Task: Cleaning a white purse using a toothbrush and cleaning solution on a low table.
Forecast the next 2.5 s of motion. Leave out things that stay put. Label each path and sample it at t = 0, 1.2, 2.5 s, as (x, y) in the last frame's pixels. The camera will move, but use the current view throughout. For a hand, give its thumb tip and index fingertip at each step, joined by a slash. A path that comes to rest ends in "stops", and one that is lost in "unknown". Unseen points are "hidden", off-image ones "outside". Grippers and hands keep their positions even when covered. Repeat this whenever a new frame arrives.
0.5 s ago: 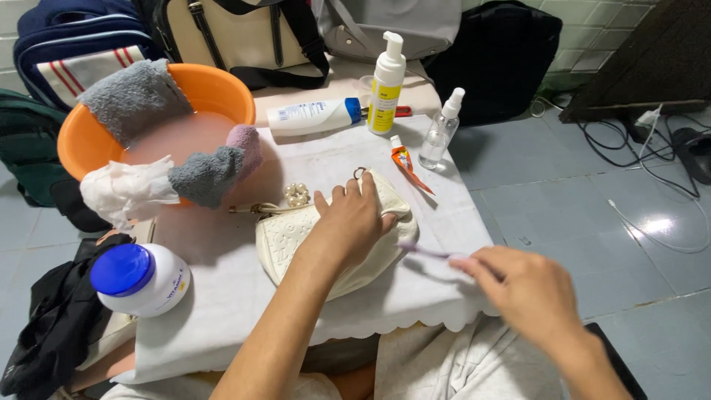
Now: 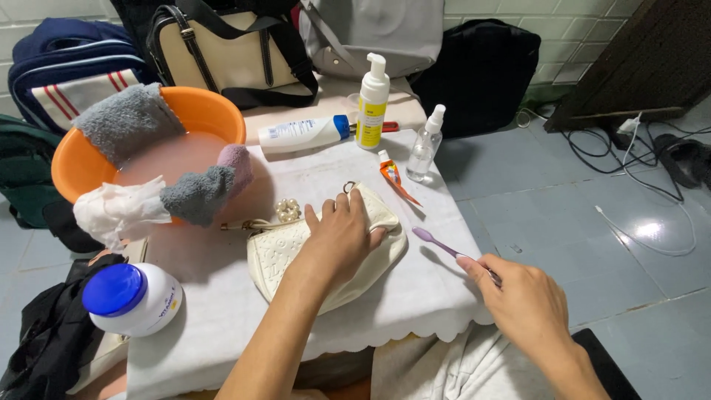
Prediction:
gray and pink cloth bundle: (207, 189) (207, 189) (161, 99)
left hand: (384, 228)/(353, 193) (309, 281)/(235, 246) (99, 89)/(106, 68)
right hand: (465, 265)/(475, 281) (251, 159)/(243, 131) (89, 24)/(77, 2)

